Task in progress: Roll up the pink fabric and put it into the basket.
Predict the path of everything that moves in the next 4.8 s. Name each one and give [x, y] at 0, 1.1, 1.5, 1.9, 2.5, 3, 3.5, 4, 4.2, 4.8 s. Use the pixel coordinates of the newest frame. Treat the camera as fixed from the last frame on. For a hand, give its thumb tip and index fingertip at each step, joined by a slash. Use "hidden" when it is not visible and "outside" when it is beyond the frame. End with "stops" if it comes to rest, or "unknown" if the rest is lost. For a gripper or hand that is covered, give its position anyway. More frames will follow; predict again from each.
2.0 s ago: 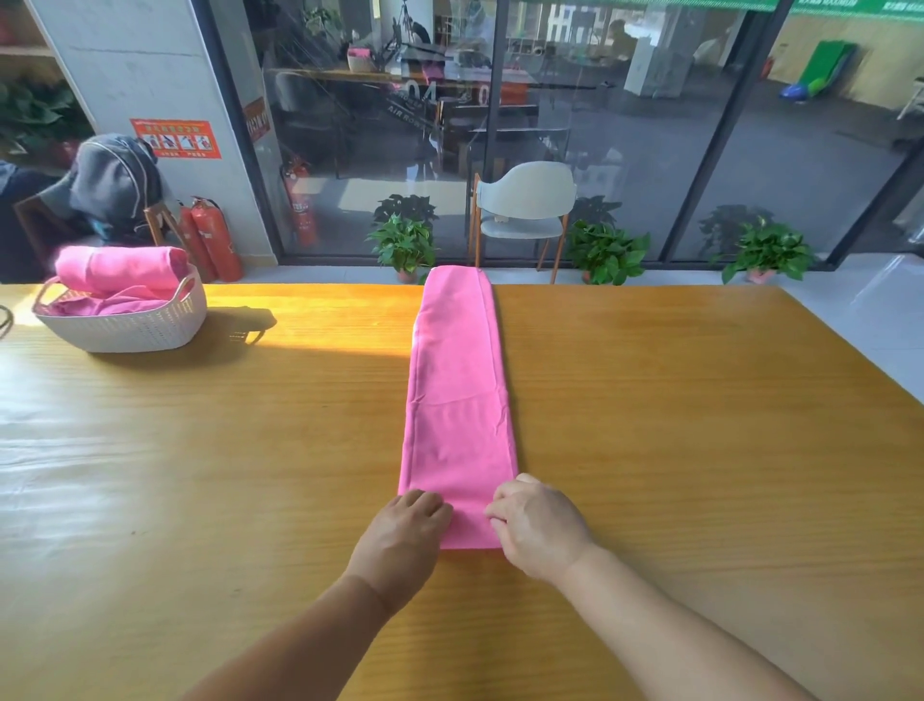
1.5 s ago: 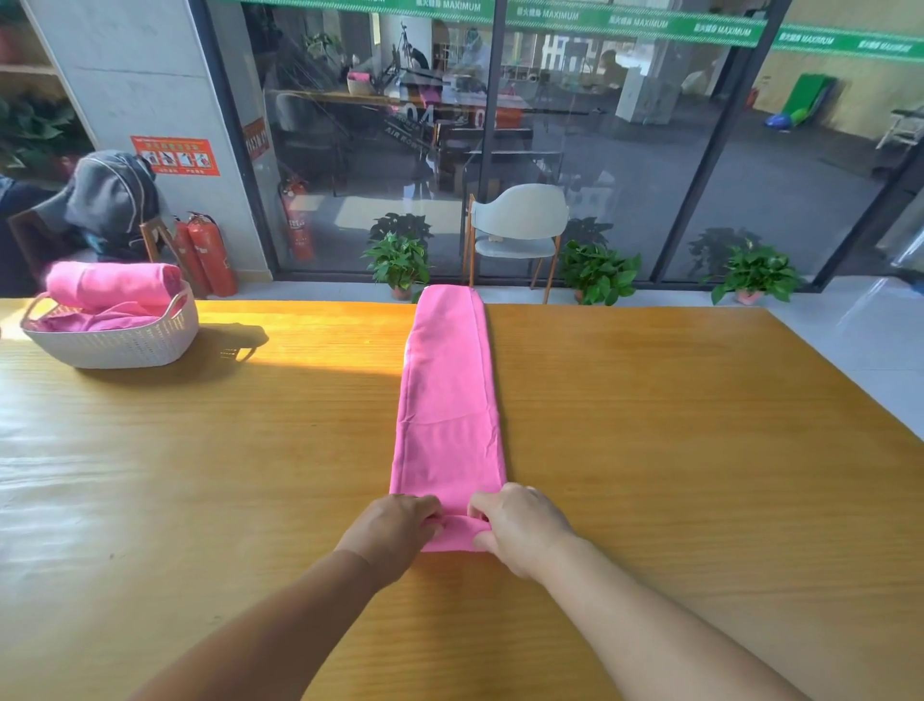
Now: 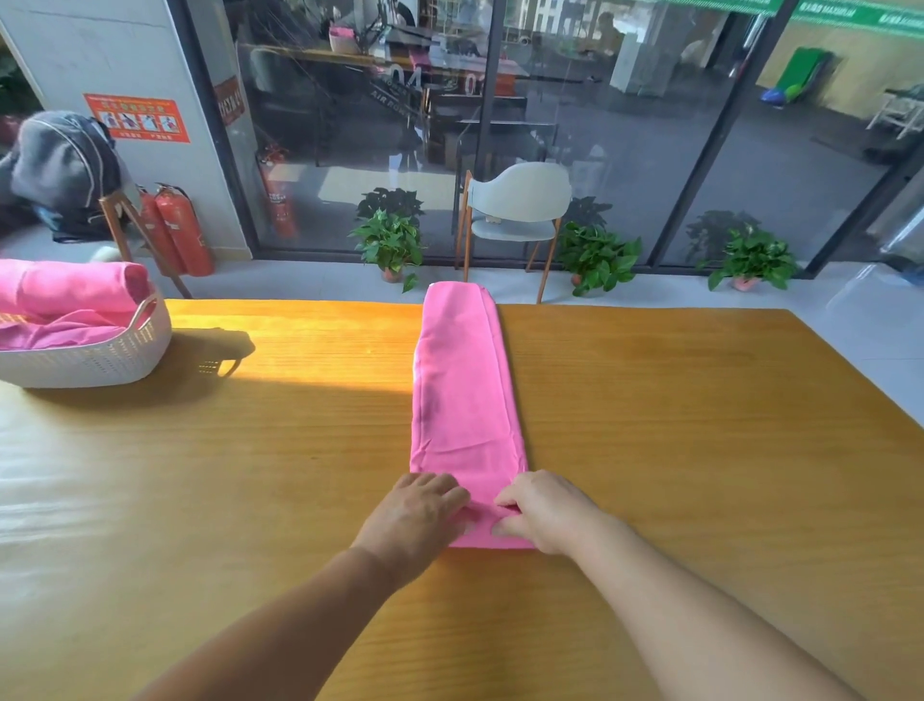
pink fabric towel: [466, 416] [461, 384] [467, 400] [465, 426] [460, 412] [468, 431] [465, 415] [476, 435] [471, 427] [472, 407]
left hand: [474, 519]/[471, 495] [457, 471]/[460, 449] [456, 489]/[450, 490] [466, 514]/[471, 492] [458, 481]/[457, 465] [474, 509]/[474, 472] [458, 459]/[459, 466] [473, 514]/[469, 468] [462, 484]/[458, 470] [470, 469]/[461, 431]
right hand: [492, 528]/[504, 525] [484, 465]/[484, 449] [490, 505]/[486, 467] [498, 536]/[489, 495] [491, 515]/[476, 461] [498, 516]/[485, 488] [492, 494]/[478, 452] [502, 509]/[482, 465] [498, 481]/[483, 449] [487, 460]/[488, 442]

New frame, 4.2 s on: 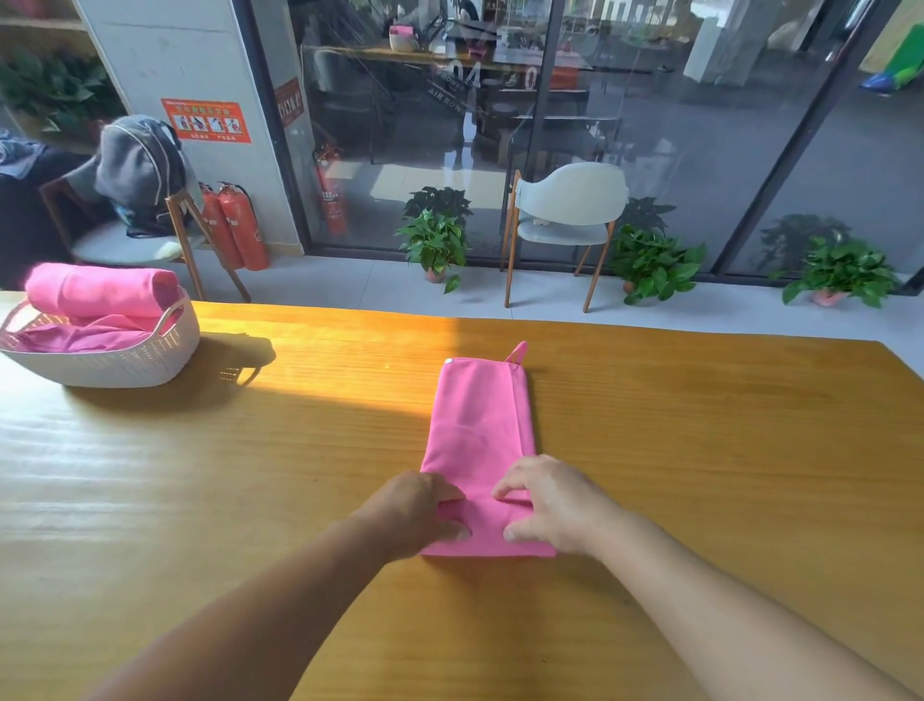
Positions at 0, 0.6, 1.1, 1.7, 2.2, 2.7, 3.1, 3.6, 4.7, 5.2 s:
pink fabric towel: [481, 465] [484, 441] [480, 501] [493, 488] [478, 512] [485, 476] [485, 451] [476, 440] [397, 481] [356, 531]
left hand: [464, 530]/[463, 511] [475, 512]/[471, 467] [462, 563]/[451, 531] [488, 539]/[492, 490] [491, 537]/[475, 517] [480, 470]/[481, 450] [500, 468]/[490, 435] [502, 458]/[468, 421] [429, 485]/[377, 459] [421, 541]/[363, 489]
right hand: [504, 531]/[492, 490] [496, 503]/[500, 481] [495, 552]/[500, 528] [500, 527]/[494, 497] [503, 565]/[504, 519] [496, 477]/[503, 460] [500, 486]/[493, 426] [531, 395]/[508, 433] [479, 475]/[470, 474] [395, 519]/[364, 527]

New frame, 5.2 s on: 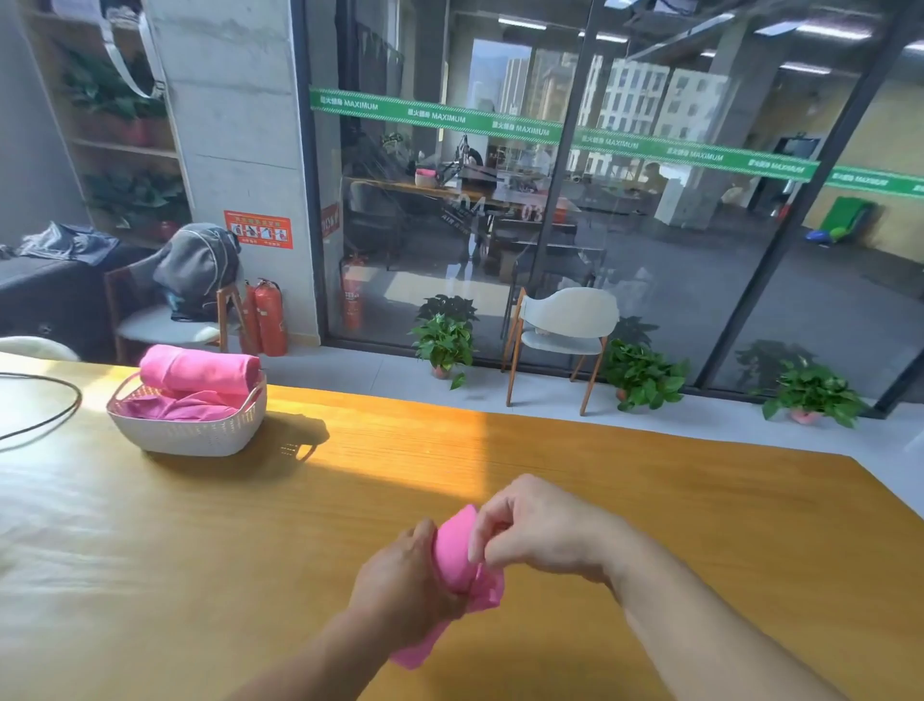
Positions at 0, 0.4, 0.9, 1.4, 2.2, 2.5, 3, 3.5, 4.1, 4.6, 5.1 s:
pink fabric towel: [450, 578] [483, 619] [438, 594] [418, 587] [346, 514] [300, 506] [183, 434] [191, 386] [195, 397] stops
rolled pink towel: [199, 370] [199, 370] [199, 370] [199, 370] [199, 370] [199, 370] [199, 370] [199, 370] [199, 370] [209, 361] [215, 339]
left hand: [497, 594]/[439, 550] [508, 664]/[489, 590] [463, 609]/[467, 567] [447, 578]/[445, 547] [356, 468]/[317, 471] [287, 458]/[212, 458] [107, 404]/[90, 419] [134, 364]/[125, 364] [102, 385]/[113, 373] [157, 327]/[165, 362] [156, 300]/[159, 318]
right hand: [495, 561]/[474, 565] [499, 540]/[486, 528] [491, 501]/[501, 497] [470, 512]/[494, 512] [392, 536]/[370, 551] [298, 557]/[319, 533] [216, 415]/[231, 436] [204, 372]/[231, 388] [238, 400]/[240, 393] [249, 339]/[246, 367] [255, 318]/[262, 345]

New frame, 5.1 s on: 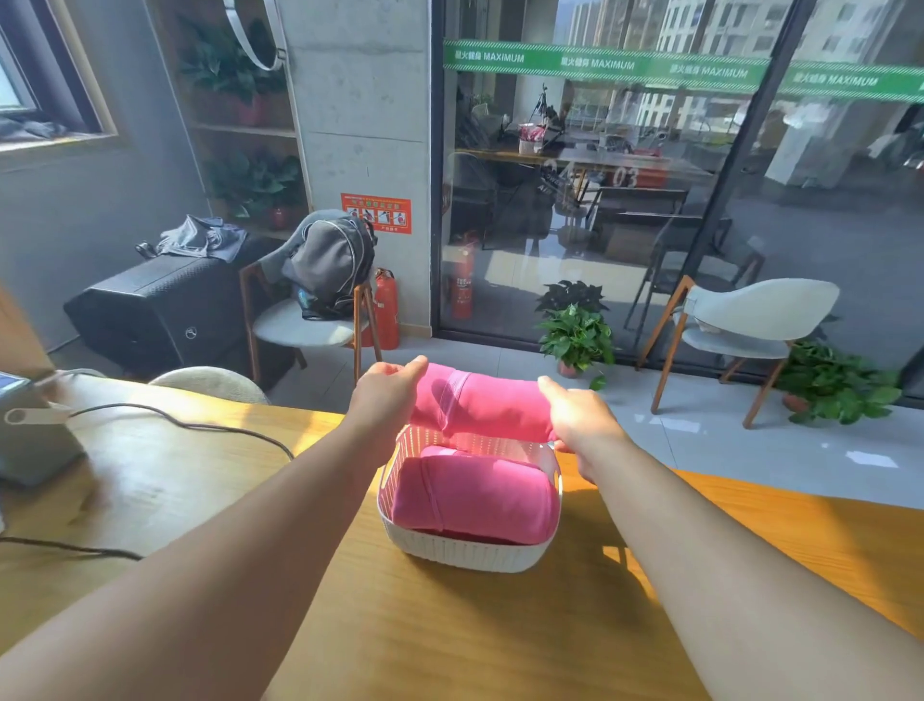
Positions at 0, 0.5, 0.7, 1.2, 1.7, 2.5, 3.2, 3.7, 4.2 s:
rolled pink towel: [482, 405] [479, 433] [480, 435] [481, 430] [487, 412] [477, 433] stops
left hand: [416, 354]/[407, 373] [421, 413]/[416, 411] [427, 409]/[423, 411] [419, 428]/[418, 412] [419, 423]/[415, 404] [422, 454]/[405, 480] [404, 453]/[407, 482] [412, 479]/[396, 453] [405, 495]/[400, 487]
right hand: [545, 376]/[543, 412] [525, 421]/[534, 440] [530, 415]/[533, 420] [524, 456]/[538, 418] [538, 410]/[548, 399] [528, 464]/[548, 494] [537, 450]/[541, 491] [538, 526]/[545, 506] [528, 494]/[542, 474]

